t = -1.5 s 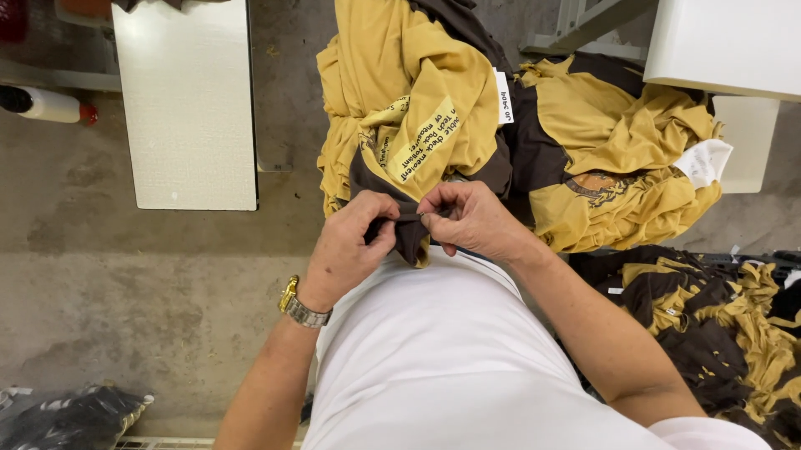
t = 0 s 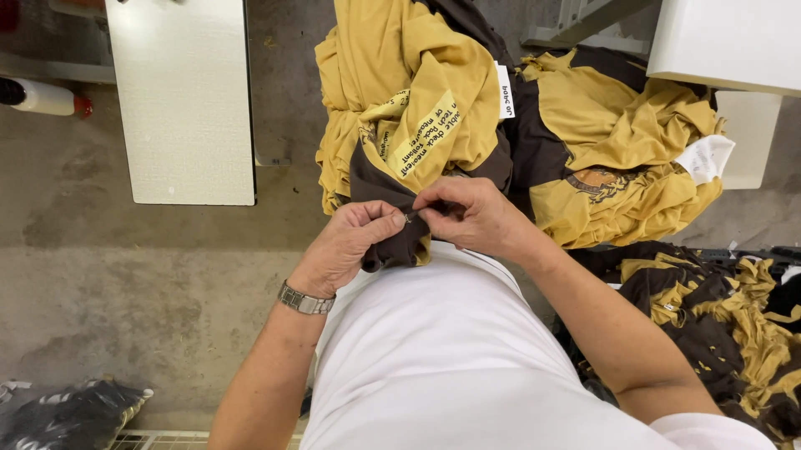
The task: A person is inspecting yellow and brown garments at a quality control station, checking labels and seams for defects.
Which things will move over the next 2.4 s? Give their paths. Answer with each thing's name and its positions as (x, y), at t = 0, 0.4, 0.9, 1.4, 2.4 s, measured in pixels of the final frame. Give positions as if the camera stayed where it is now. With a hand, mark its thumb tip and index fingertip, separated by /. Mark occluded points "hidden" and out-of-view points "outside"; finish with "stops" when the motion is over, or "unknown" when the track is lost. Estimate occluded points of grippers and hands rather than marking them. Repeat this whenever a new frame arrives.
left hand: (400, 217)/(398, 223) (405, 227)/(401, 228) (409, 228)/(408, 222) (411, 238)/(410, 231) (414, 239)/(416, 241)
right hand: (425, 215)/(414, 202) (428, 218)/(421, 213) (447, 200)/(452, 208) (439, 214)/(420, 190) (428, 232)/(424, 232)

